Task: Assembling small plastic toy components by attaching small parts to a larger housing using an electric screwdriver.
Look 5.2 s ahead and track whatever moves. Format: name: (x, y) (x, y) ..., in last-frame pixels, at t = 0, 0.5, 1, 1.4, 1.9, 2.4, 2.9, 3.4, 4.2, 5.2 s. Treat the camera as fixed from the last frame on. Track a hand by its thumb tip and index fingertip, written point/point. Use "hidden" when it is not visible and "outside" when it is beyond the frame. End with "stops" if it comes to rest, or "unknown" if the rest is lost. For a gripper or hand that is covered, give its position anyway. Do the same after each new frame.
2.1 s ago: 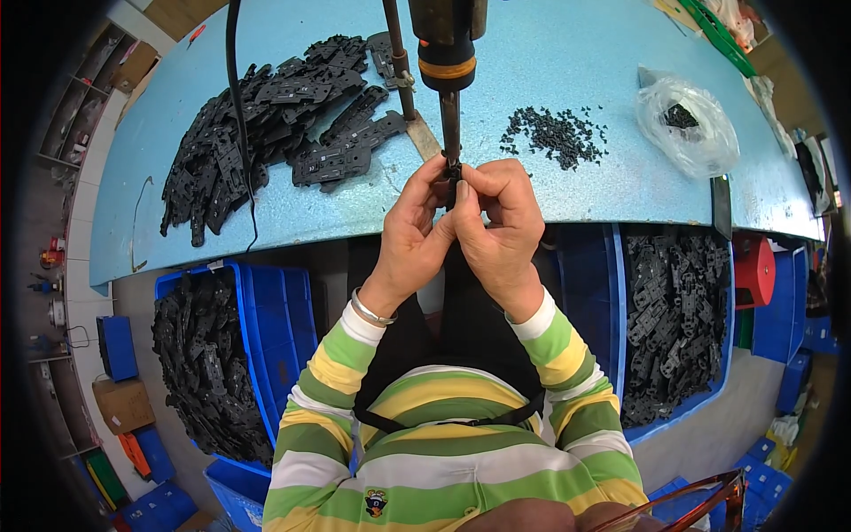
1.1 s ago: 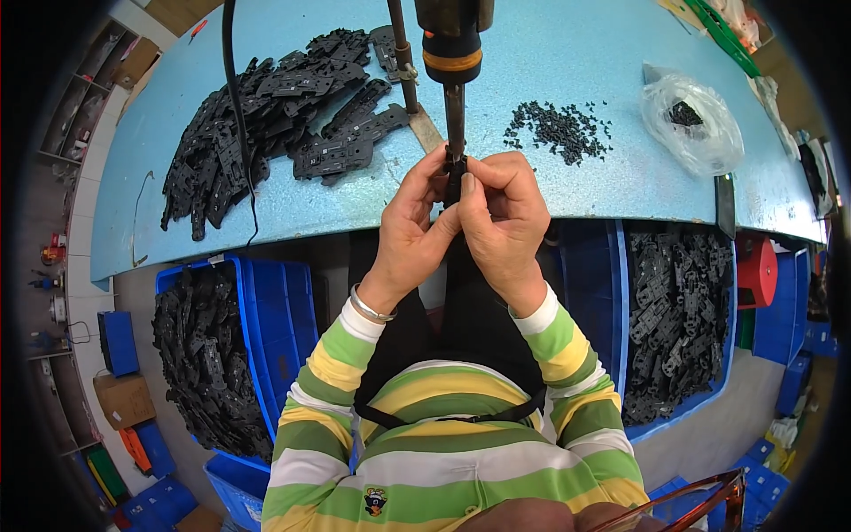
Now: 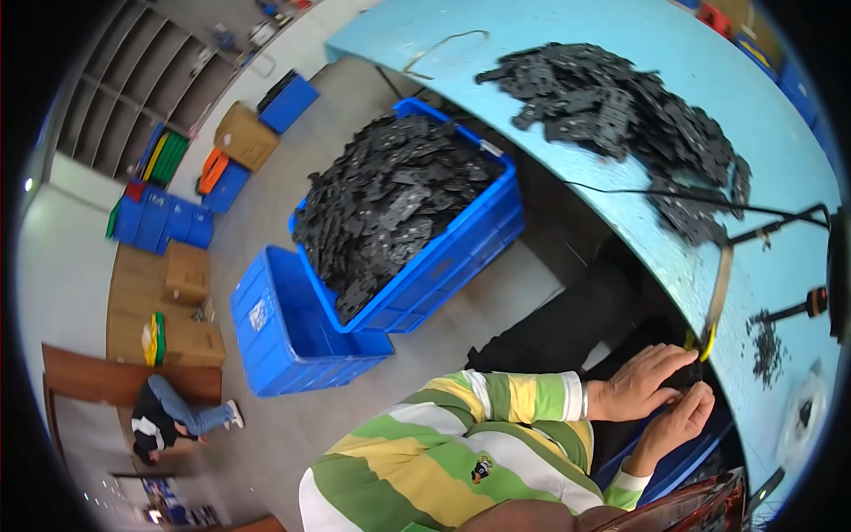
black plastic housing plate: (685, 376) (691, 418) hidden hidden hidden hidden hidden hidden hidden hidden
left hand: (672, 393)/(695, 353) (669, 379)/(692, 351) (671, 216)/(692, 197) (660, 195)/(677, 180) (727, 293)/(740, 276) (735, 312)/(747, 298) (723, 281)/(732, 267) (663, 196)/(669, 179) (661, 201)/(683, 190) (659, 218)/(686, 202)
right hand: (698, 392)/(693, 389) (708, 438)/(706, 437) outside (614, 508)/(631, 519) (622, 497)/(633, 509) (624, 492)/(634, 506) (622, 498)/(632, 511) (596, 530)/outside outside (782, 432)/(792, 395)

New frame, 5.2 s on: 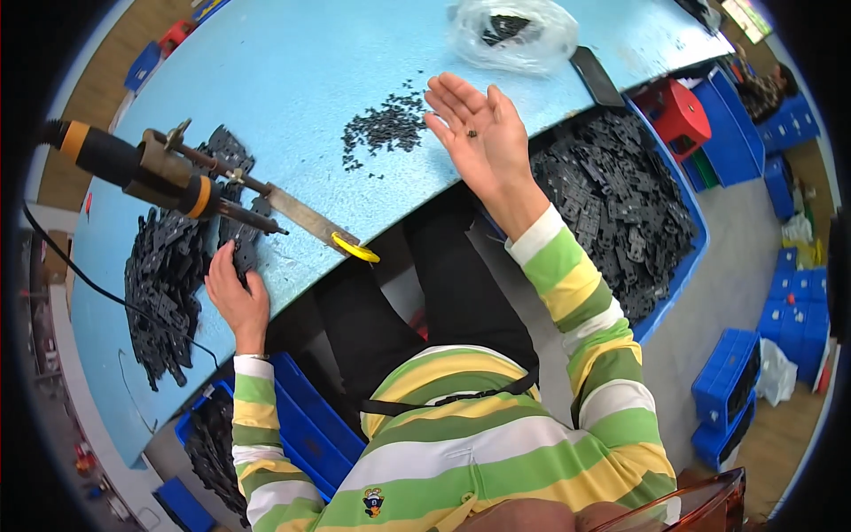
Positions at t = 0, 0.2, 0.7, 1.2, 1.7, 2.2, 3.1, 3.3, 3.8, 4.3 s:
black plastic housing plate: (245, 250) (245, 250) (245, 246) (247, 254) (242, 250) (309, 314) (337, 308) (378, 311) (424, 318) (418, 316)
left hand: (244, 275)/(228, 245) (245, 277)/(229, 246) (248, 275)/(231, 245) (254, 263)/(243, 242) (247, 261)/(237, 244) (307, 308)/(288, 281) (337, 288)/(344, 271) (384, 291)/(392, 278) (437, 303)/(442, 293) (433, 303)/(437, 292)
right hand: (488, 90)/(442, 80) (451, 68)/(413, 65) (407, 180)/(390, 176) (399, 166)/(382, 158) (401, 144)/(384, 138) (354, 283)/(340, 275) (448, 211)/(436, 201) (482, 150)/(477, 142) (459, 128)/(453, 121) (448, 126)/(443, 121)

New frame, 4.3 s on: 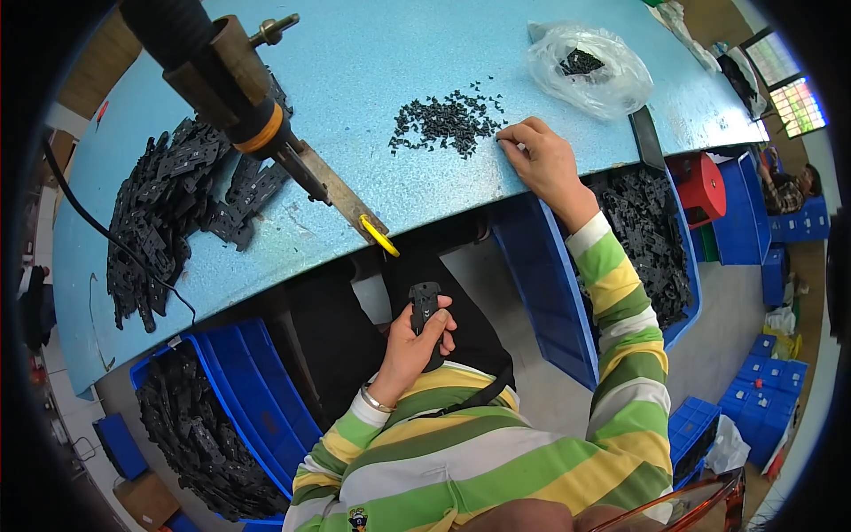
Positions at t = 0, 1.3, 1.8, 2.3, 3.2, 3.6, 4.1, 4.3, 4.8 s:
black plastic housing plate: (427, 323) (405, 290) (408, 283) (416, 289) (422, 285) (424, 289) (422, 292) (417, 295) (416, 297)
tiny black pin: (497, 137) (430, 264) (428, 278) (425, 267) (433, 271) (431, 276) (431, 279) (428, 284) (435, 268)
left hand: (444, 313)/(449, 302) (422, 268)/(432, 273) (423, 282)/(423, 282) (437, 296)/(437, 286) (409, 298)/(404, 267) (410, 308)/(403, 273) (404, 304)/(400, 282) (404, 303)/(397, 276) (429, 316)/(404, 267)
right hand: (508, 142)/(505, 136) (435, 264)/(433, 266) (442, 282)/(445, 280) (431, 273)/(435, 271) (436, 276)/(444, 281) (433, 276)/(441, 283) (435, 283)/(441, 289) (431, 286)/(431, 287) (438, 281)/(436, 272)

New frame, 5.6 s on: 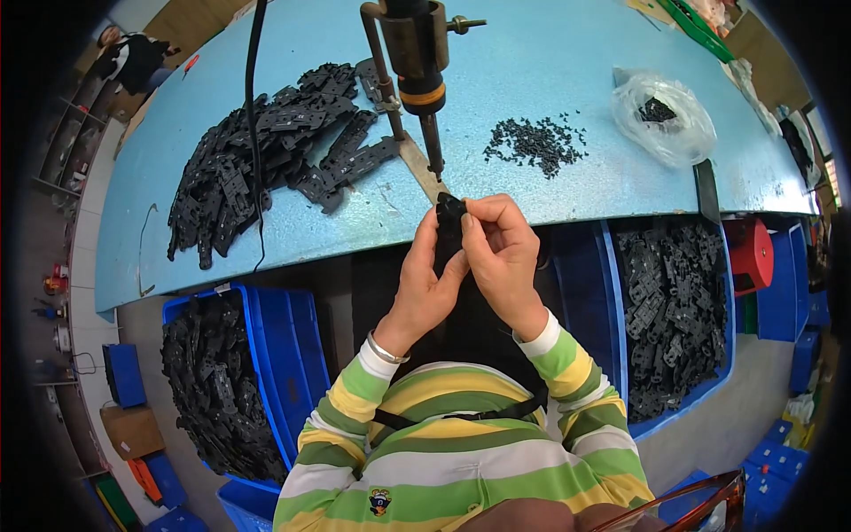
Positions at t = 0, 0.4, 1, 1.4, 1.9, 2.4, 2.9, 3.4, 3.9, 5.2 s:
black plastic housing plate: (449, 229) (441, 213) (437, 207) (436, 205) (434, 201) (434, 202) (434, 201) (432, 202) (444, 209) hidden
black plastic housing plate: (363, 161) (363, 161) (363, 161) (363, 161) (363, 161) (363, 161) (363, 161) (363, 161) (363, 161) (459, 281)
left hand: (466, 253)/(447, 201) (464, 234)/(444, 183) (460, 230)/(440, 180) (458, 231)/(436, 177) (456, 229)/(434, 174) unknown
right hand: (465, 221)/(465, 206) (454, 201)/(453, 186) (449, 198)/(447, 184) (447, 196)/(446, 183) (445, 193)/(444, 181) (448, 196)/(446, 183) (446, 195)/(446, 182) (444, 193)/(443, 179) (460, 209)/(463, 193) (478, 296)/(470, 290)

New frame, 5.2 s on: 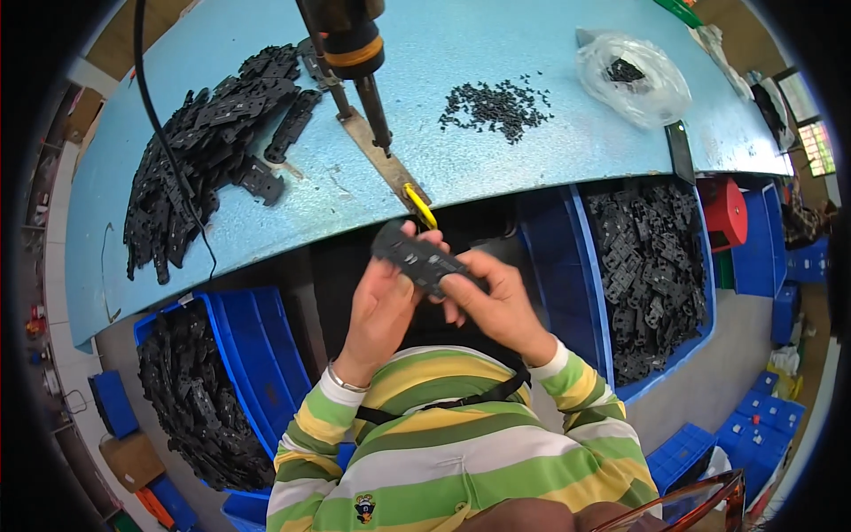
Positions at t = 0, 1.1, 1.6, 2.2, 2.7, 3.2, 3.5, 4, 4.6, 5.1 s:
black plastic housing plate: (425, 263) (415, 273) (407, 281) (407, 273) (399, 276) (396, 277) (392, 276) (397, 275) (397, 283) (383, 278)
tiny black pin: hidden (476, 175) hidden hidden hidden hidden hidden hidden (423, 271) (431, 273)
left hand: (399, 269)/(406, 231) (421, 266)/(442, 255) (428, 263)/(436, 258) (427, 253)/(436, 254) (419, 259)/(424, 261) (414, 259)/(421, 264) (414, 260)/(417, 267) (422, 259)/(426, 268) (413, 266)/(406, 271) (417, 270)/(415, 276)
right hand: (448, 280)/(438, 274) (487, 186)/(487, 179) (457, 202)/(464, 199) (437, 254)/(436, 256) (433, 260)/(427, 261) (436, 266)/(425, 267) (435, 266)/(425, 267) (438, 266)/(429, 263) (433, 275)/(436, 268) (439, 283)/(447, 280)

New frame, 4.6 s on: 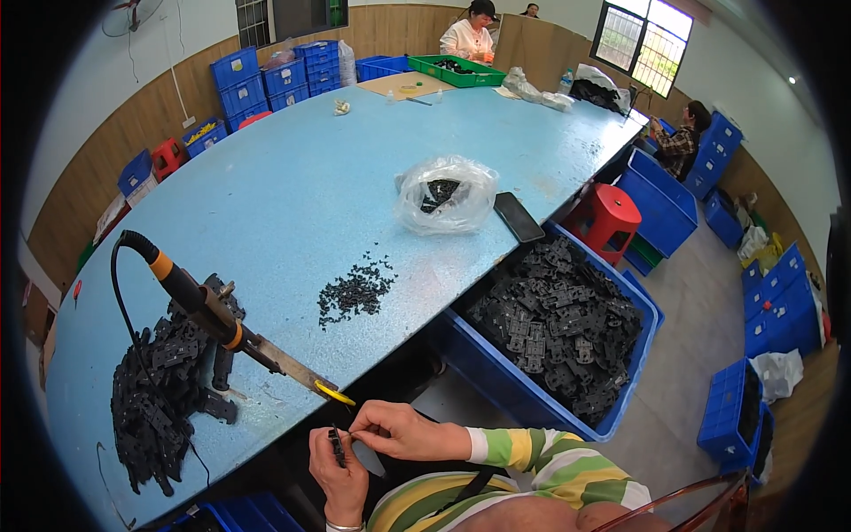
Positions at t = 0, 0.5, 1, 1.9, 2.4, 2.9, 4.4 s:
black plastic housing plate: (340, 450) (330, 450) (355, 425) (365, 431) (357, 426) (346, 425) (298, 388)
tiny black pin: (351, 435) (355, 434) (370, 412) (364, 419) (359, 419) (345, 404) (294, 367)
left hand: (344, 434)/(342, 439) (351, 435)/(353, 440) (360, 426)/(361, 406) (374, 439)/(355, 415) (369, 442)/(337, 410) (368, 434)/(333, 404) unknown
right hand: (359, 435)/(359, 429) (365, 438)/(368, 433) (373, 416)/(379, 417) (368, 423)/(376, 423) (364, 425)/(360, 420) (353, 412)/(348, 406) (302, 378)/(298, 372)

